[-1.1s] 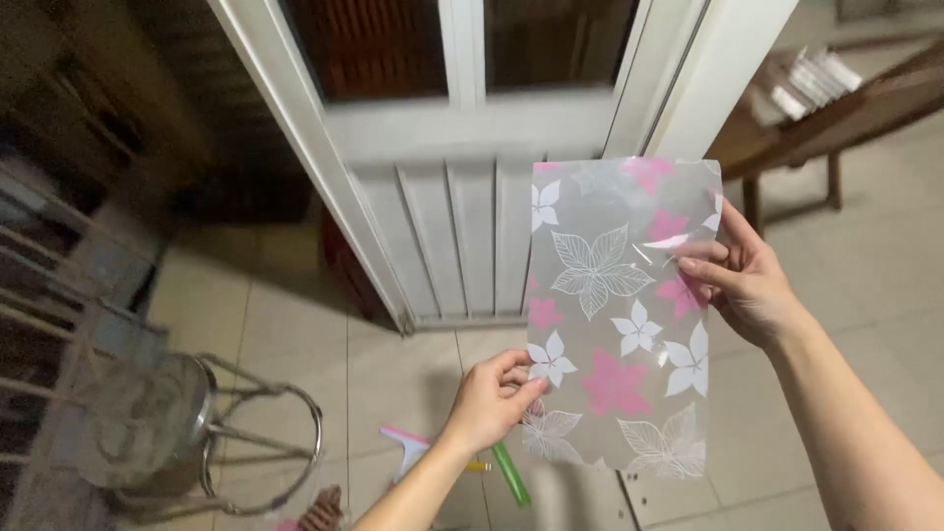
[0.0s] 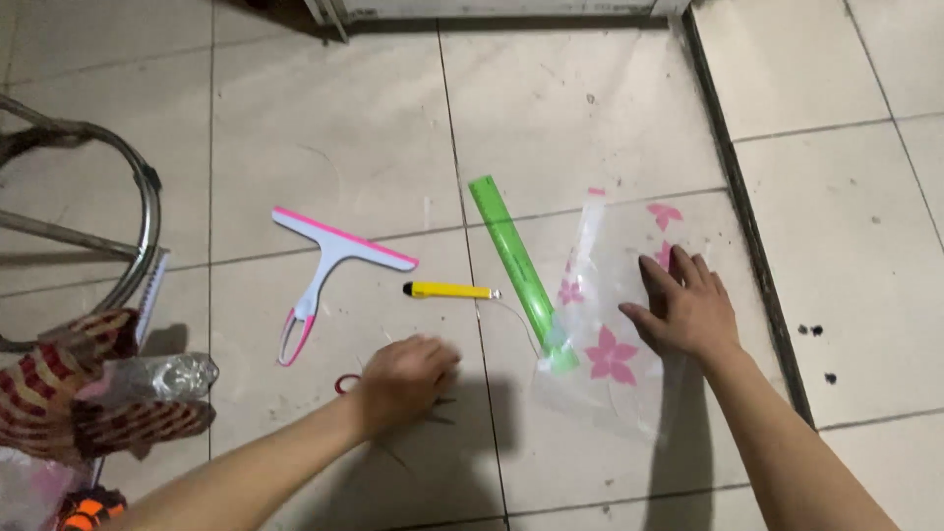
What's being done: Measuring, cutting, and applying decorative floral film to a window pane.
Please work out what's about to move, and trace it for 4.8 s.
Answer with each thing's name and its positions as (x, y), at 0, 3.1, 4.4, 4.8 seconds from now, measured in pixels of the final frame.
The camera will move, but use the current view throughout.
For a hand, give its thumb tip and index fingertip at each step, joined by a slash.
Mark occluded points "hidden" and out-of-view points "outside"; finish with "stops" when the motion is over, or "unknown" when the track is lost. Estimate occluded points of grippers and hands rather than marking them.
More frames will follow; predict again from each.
translucent floral film sheet: (627, 310) (584, 276) stops
green plastic ruler: (522, 273) (548, 293) (555, 269) (559, 248)
red-handled scissors: (381, 401) (381, 401) (381, 401) (347, 353)
left hand: (456, 374)/(450, 363) (530, 471)/(542, 449) (439, 398)/(459, 375) (349, 374)/(375, 359)
right hand: (625, 309)/(644, 261) (541, 302)/(558, 248) (557, 313)/(567, 243) (552, 269)/(573, 219)

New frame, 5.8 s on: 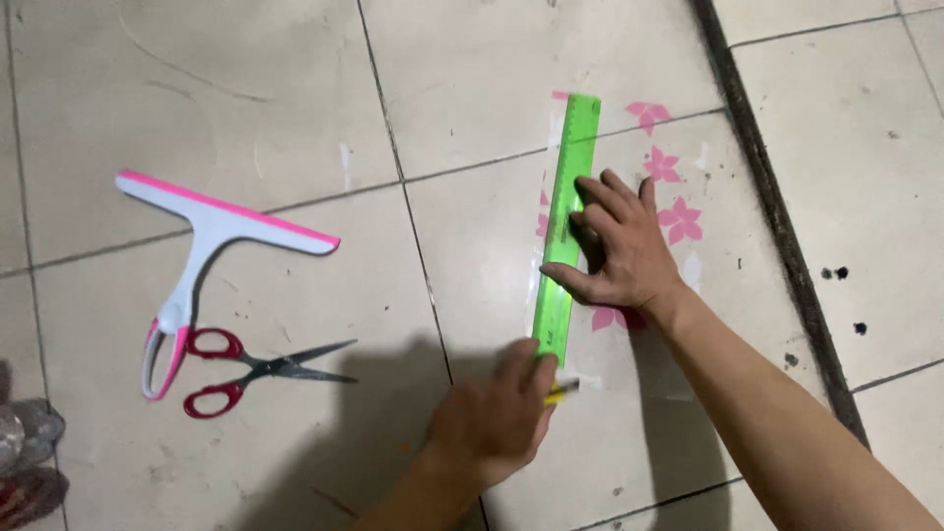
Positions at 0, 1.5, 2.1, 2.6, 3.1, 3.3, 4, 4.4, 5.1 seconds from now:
yellow utility knife: (552, 395) (512, 440) (499, 427) (459, 322) (467, 309) (470, 316) (455, 322) (449, 310) (527, 220)
left hand: (542, 410)/(543, 356) (494, 409)/(502, 386) (481, 418)/(498, 381) (456, 323)/(458, 306) (462, 310)/(458, 297) (466, 310)/(465, 302) (457, 319)/(469, 323) (447, 308)/(464, 317) (530, 245)/(520, 254)
right hand: (548, 279)/(574, 225) (545, 317)/(553, 238) (540, 312)/(557, 238) (535, 318)/(554, 244) (531, 337)/(552, 241) (529, 345)/(551, 242) (530, 325)/(548, 231) (535, 346)/(555, 242) (538, 332)/(555, 248)

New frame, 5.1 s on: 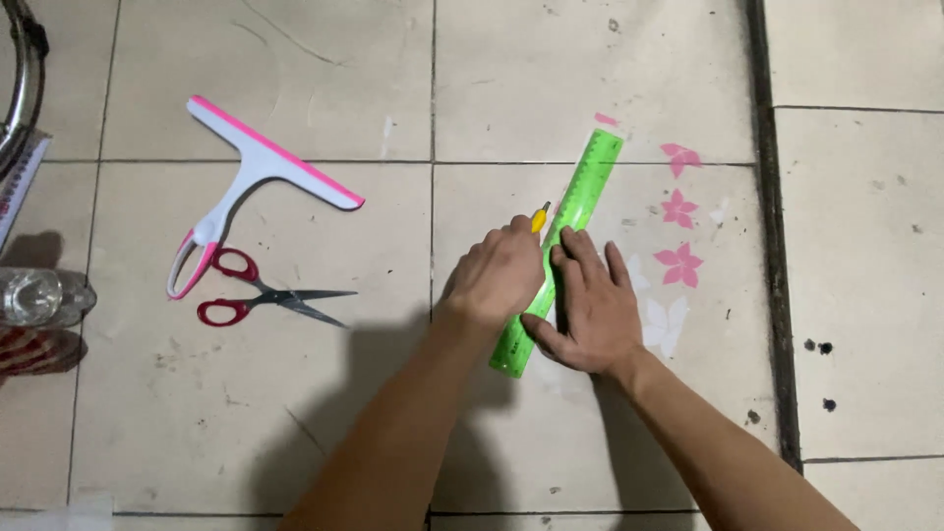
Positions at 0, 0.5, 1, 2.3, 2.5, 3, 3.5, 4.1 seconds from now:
translucent floral film sheet: (627, 265) (627, 265) (627, 265) (627, 265) (620, 290) (613, 324) stops
green plastic ruler: (561, 251) (563, 250) (554, 250) (562, 251) (560, 266) (552, 302) stops
yellow utility knife: (538, 221) (548, 212) (490, 282) (495, 286) (493, 296) (492, 301) stops
left hand: (530, 243)/(520, 250) (554, 240)/(529, 243) (508, 334)/(489, 301) (519, 332)/(491, 301) (518, 339)/(495, 304) (518, 340)/(488, 316) (521, 370)/(492, 319) (520, 368)/(492, 317)
right hand: (518, 326)/(555, 253) (527, 319)/(552, 265) (527, 298)/(550, 257) (568, 213)/(601, 178) (565, 229)/(600, 185) (552, 265)/(594, 214) (560, 256)/(591, 198) (566, 252)/(593, 196)

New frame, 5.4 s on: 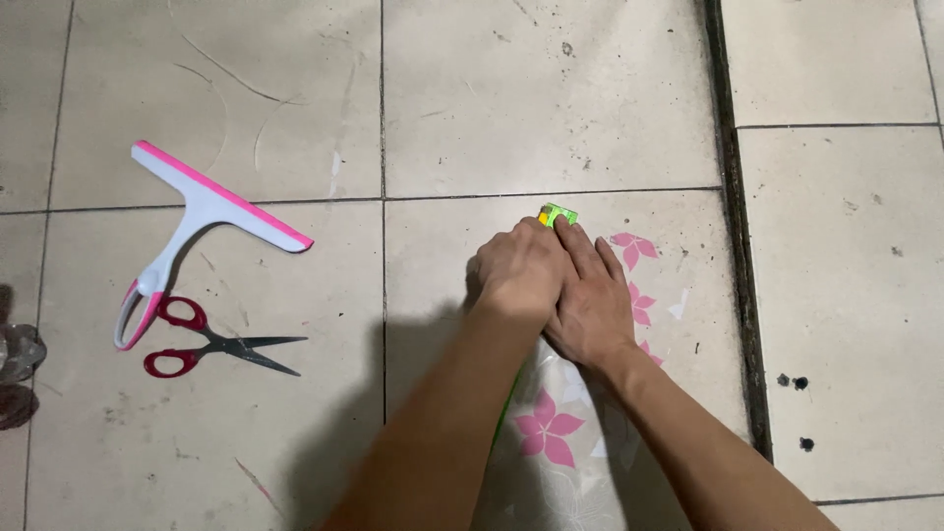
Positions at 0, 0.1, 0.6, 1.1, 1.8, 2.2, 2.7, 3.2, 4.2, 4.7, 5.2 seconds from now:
green plastic ruler: (534, 327) (535, 327) (534, 334) (515, 339) (508, 342) (508, 338) stops
yellow utility knife: (543, 220) (545, 220) (543, 223) (403, 281) (460, 502) outside outside outside outside stops
left hand: (540, 244)/(529, 255) (540, 243)/(530, 255) (530, 251)/(527, 259) (419, 322)/(423, 300) (481, 495)/(439, 462) (473, 527)/(472, 499) (470, 516)/(462, 490) (462, 511)/(457, 486) (471, 511)/(467, 484) (479, 510)/(475, 480) (470, 513)/(470, 480)
right hand: (541, 296)/(547, 233) (539, 297)/(547, 234) (538, 329)/(544, 238) (519, 342)/(544, 234) (533, 354)/(538, 231) (536, 358)/(539, 231) (536, 359)/(545, 234) (537, 353)/(535, 236) (521, 354)/(538, 226) stops

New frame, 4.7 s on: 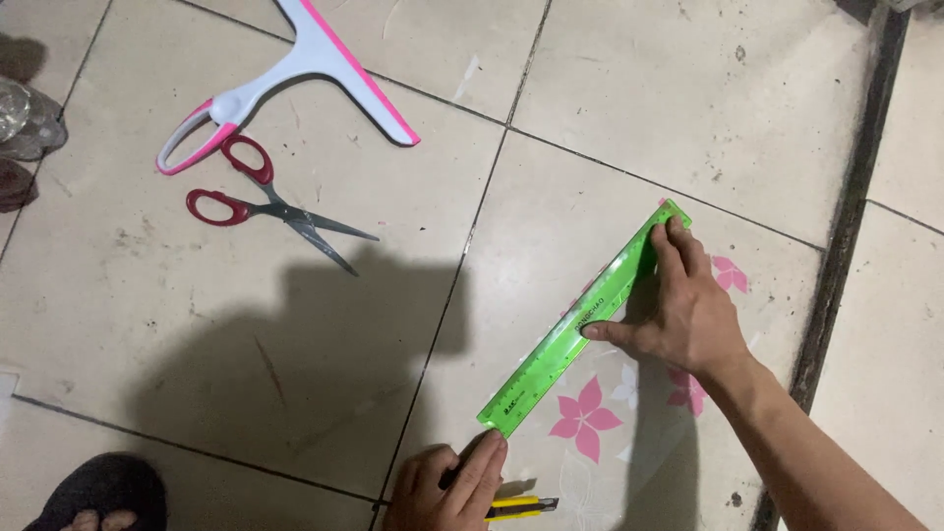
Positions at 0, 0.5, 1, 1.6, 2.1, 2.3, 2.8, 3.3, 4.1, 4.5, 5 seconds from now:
green plastic ruler: (586, 320) (584, 320) (585, 321) (589, 317) (584, 317) (580, 319) (586, 330) (595, 332) stops
yellow utility knife: (510, 507) (510, 507) (509, 510) (513, 500) (508, 498) (496, 498) (645, 225) (673, 225) (672, 231) (663, 232) (662, 232)
left hand: (489, 473)/(499, 445) (484, 474)/(498, 443) (492, 474)/(494, 449) (497, 459)/(496, 430) (488, 457)/(497, 440) (478, 464)/(475, 439) (646, 250)/(606, 256) (654, 254)/(625, 253) (647, 263)/(625, 265) (635, 262)/(616, 264) (637, 261)/(614, 267)
right hand: (588, 340)/(663, 223) (587, 341)/(662, 225) (589, 350)/(659, 234) (580, 346)/(627, 259) (551, 362)/(631, 260) (545, 369)/(630, 261) (553, 366)/(629, 275) (557, 366)/(632, 265) (581, 347)/(631, 257) (575, 350)/(624, 259) (577, 349)/(630, 270)

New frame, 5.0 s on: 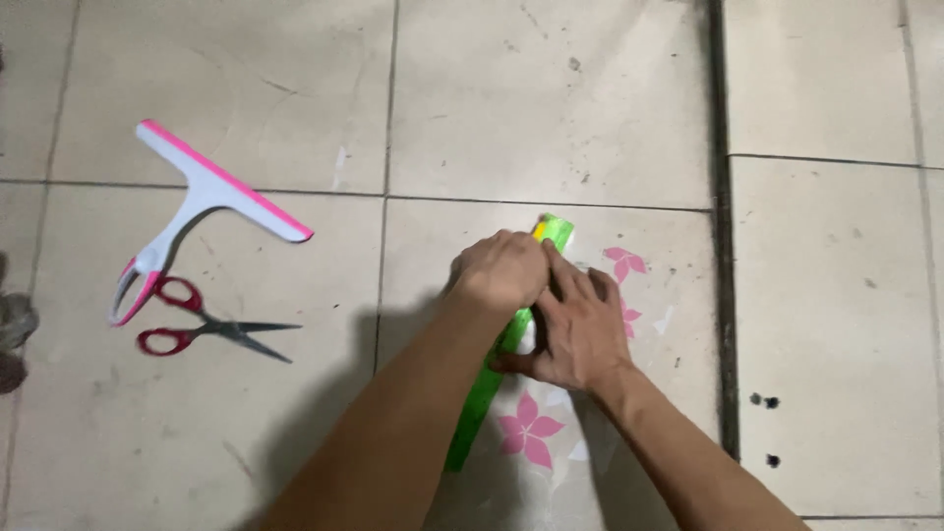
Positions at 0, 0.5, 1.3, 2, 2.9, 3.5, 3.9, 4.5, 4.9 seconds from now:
yellow utility knife: (538, 232) (514, 277) (499, 310) (470, 378) (444, 445) (439, 458) (437, 470) (399, 510) (368, 453)
left hand: (522, 265)/(513, 274) (503, 300)/(492, 310) (481, 339)/(475, 350) (450, 398)/(442, 384) (442, 471)/(421, 477) (426, 485)/(409, 477) (427, 498)/(407, 499) (399, 527)/(390, 484) (378, 469)/(387, 470)
right hand: (493, 360)/(522, 273) (495, 362)/(524, 286) (503, 349)/(523, 282) (499, 349)/(521, 285) (499, 358)/(535, 292) (461, 430)/(499, 338) (466, 431)/(504, 336) (465, 433)/(500, 332) (461, 428)/(495, 345)

